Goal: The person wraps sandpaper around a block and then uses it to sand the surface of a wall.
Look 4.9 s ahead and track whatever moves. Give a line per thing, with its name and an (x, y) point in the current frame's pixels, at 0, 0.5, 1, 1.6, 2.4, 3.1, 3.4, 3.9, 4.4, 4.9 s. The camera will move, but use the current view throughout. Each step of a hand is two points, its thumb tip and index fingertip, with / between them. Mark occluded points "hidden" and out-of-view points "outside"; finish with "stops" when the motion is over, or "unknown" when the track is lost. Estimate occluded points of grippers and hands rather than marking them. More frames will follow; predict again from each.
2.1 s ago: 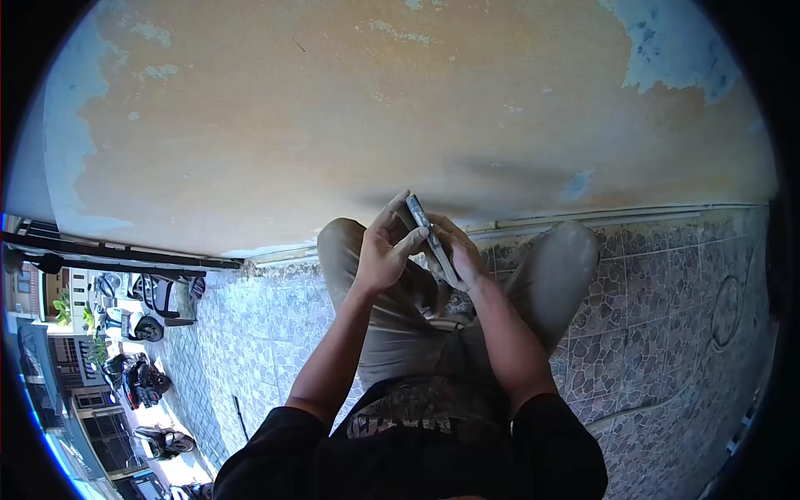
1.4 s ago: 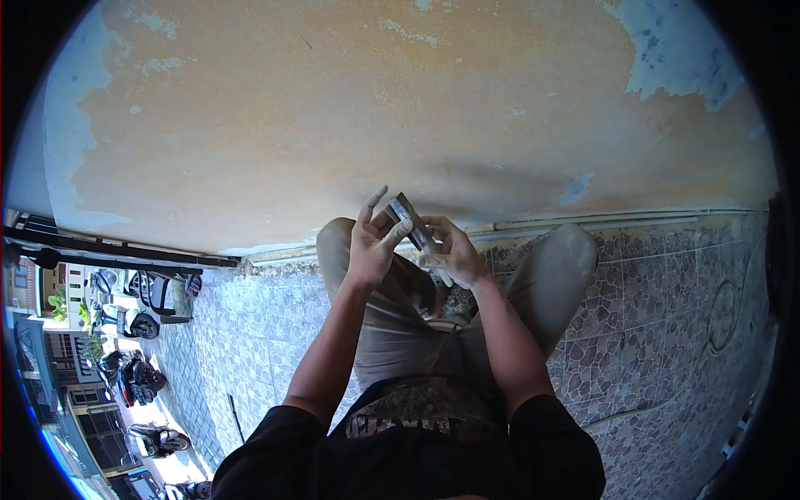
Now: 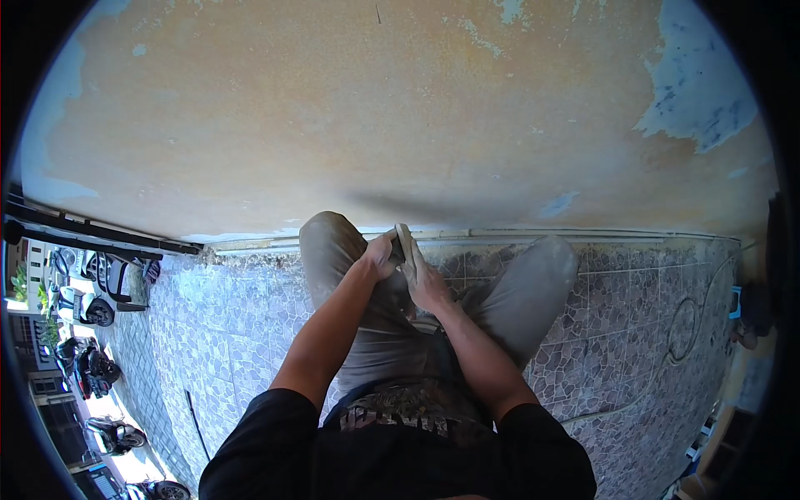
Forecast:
folded dark gray sandpaper: (396, 250) (405, 233) (406, 230) (397, 239) (401, 240) (402, 239) (400, 236) (397, 234) (396, 241) (401, 236)
pale wooden block: (406, 247) (401, 246) (404, 243) (412, 228) (414, 239) (429, 237) (445, 225) (435, 221) (407, 233) (441, 218)
left hand: (396, 229)/(412, 229) (385, 213)/(407, 218) (388, 216)/(405, 209) (374, 213)/(406, 214) (400, 226)/(402, 214) (396, 228)/(396, 213) (396, 227)/(396, 212) (391, 223)/(393, 211) (388, 218)/(408, 215) (389, 215)/(403, 222)
right hand: (406, 266)/(415, 241) (402, 268)/(412, 238) (401, 271)/(410, 247) (413, 257)/(425, 225) (426, 244)/(429, 241) (436, 245)/(443, 242) (443, 251)/(456, 225) (427, 246)/(440, 217) (409, 259)/(425, 227) (430, 242)/(445, 218)

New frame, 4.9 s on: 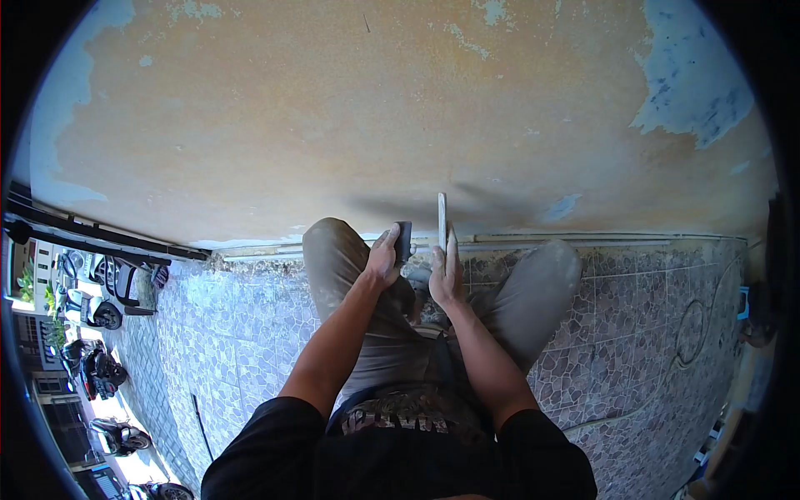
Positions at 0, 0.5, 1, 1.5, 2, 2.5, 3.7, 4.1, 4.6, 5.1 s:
folded dark gray sandpaper: (404, 241) (405, 245) (401, 242) (392, 247) (399, 235) (401, 239) (417, 239) (426, 236) (432, 245) (444, 246)
pale wooden block: (442, 222) (443, 226) (452, 224) (404, 245) (422, 228) (438, 223) hidden hidden hidden hidden
left hand: (391, 220)/(406, 228) (395, 227)/(409, 235) (395, 222)/(408, 225) (364, 213)/(401, 212) (370, 213)/(399, 212) (385, 219)/(401, 213) (409, 232)/(421, 234) (413, 234)/(422, 236) (416, 238)/(423, 238) (420, 252)/(424, 244)
right hand: (432, 247)/(447, 223) (428, 249)/(443, 221) (454, 245)/(462, 227) (409, 273)/(412, 239) (413, 259)/(429, 227) (434, 248)/(436, 228) (415, 257)/(432, 232) (427, 249)/(441, 230) (448, 238)/(456, 228) (475, 236)/(470, 234)

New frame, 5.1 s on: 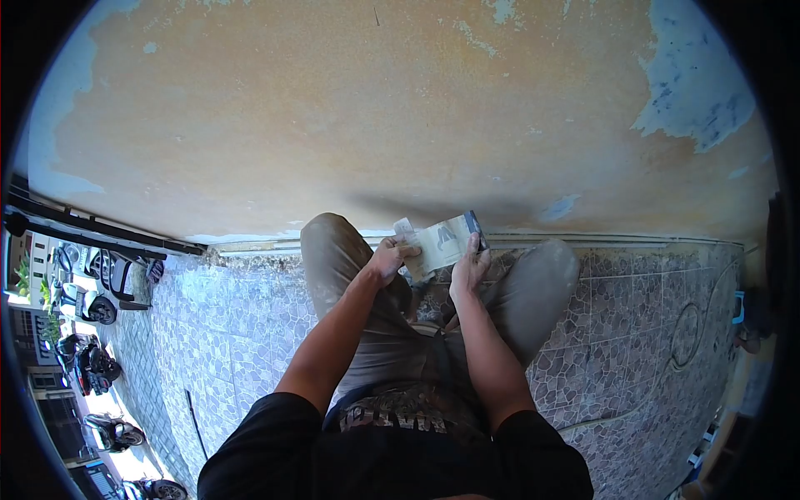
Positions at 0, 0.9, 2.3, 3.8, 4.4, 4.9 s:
folded dark gray sandpaper: (442, 244) (423, 254) stops
left hand: (418, 249)/(422, 241) (410, 233)/(423, 236) (401, 224)/(418, 224) (419, 247)/(429, 233) stops
right hand: (474, 234)/(469, 232) (437, 242)/(428, 232) (438, 259)/(436, 233) (449, 255)/(453, 226) (439, 254)/(437, 230) (446, 249)/(440, 231)

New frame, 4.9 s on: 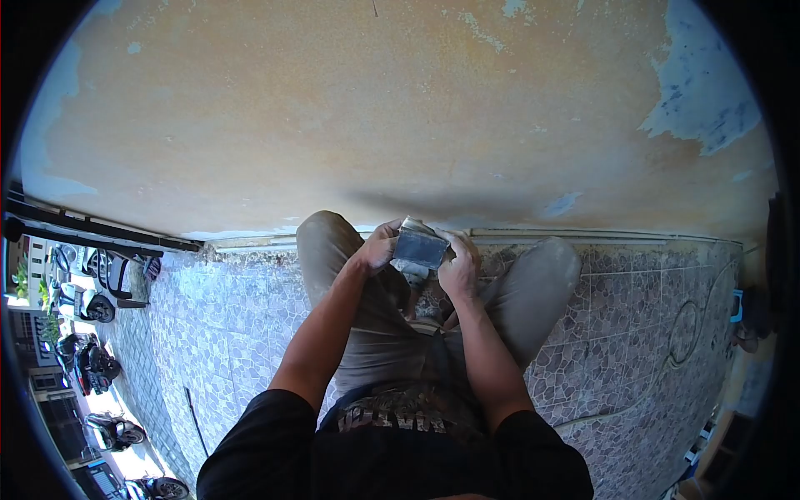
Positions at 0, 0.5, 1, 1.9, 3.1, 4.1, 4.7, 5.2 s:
left hand: (415, 241)/(424, 228) (408, 236)/(418, 226) (410, 238)/(421, 229) (398, 235)/(422, 220) (414, 272)/(436, 239) (412, 248)/(422, 225) (416, 235)/(425, 232) (414, 230)/(423, 231)
right hand: (445, 247)/(439, 229) (444, 247)/(441, 230) (445, 249)/(440, 237) (423, 257)/(429, 246) (437, 239)/(455, 219) (427, 253)/(435, 236) (429, 252)/(433, 239) (428, 248)/(436, 229)

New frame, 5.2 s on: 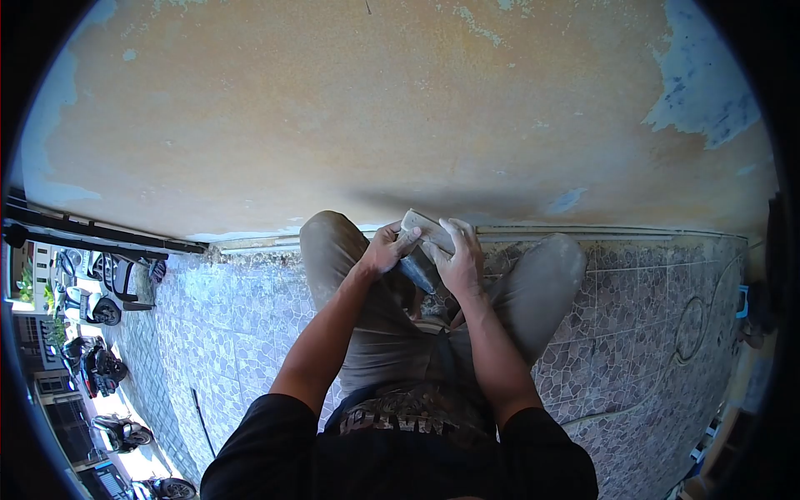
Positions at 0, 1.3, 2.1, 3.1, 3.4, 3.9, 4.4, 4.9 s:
left hand: (418, 229)/(427, 230) (414, 229)/(422, 228) (420, 241)/(423, 226) (417, 236)/(419, 220) (417, 245)/(420, 217) (416, 234)/(412, 214) (416, 232)/(411, 217) (417, 236)/(421, 230)

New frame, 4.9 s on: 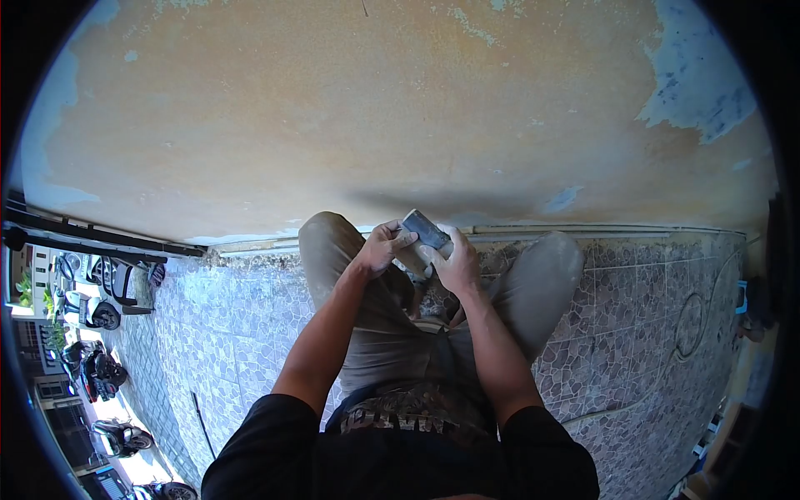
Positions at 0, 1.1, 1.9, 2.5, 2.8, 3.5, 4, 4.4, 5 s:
folded dark gray sandpaper: (421, 240) (423, 233) (416, 246) (419, 250) stops

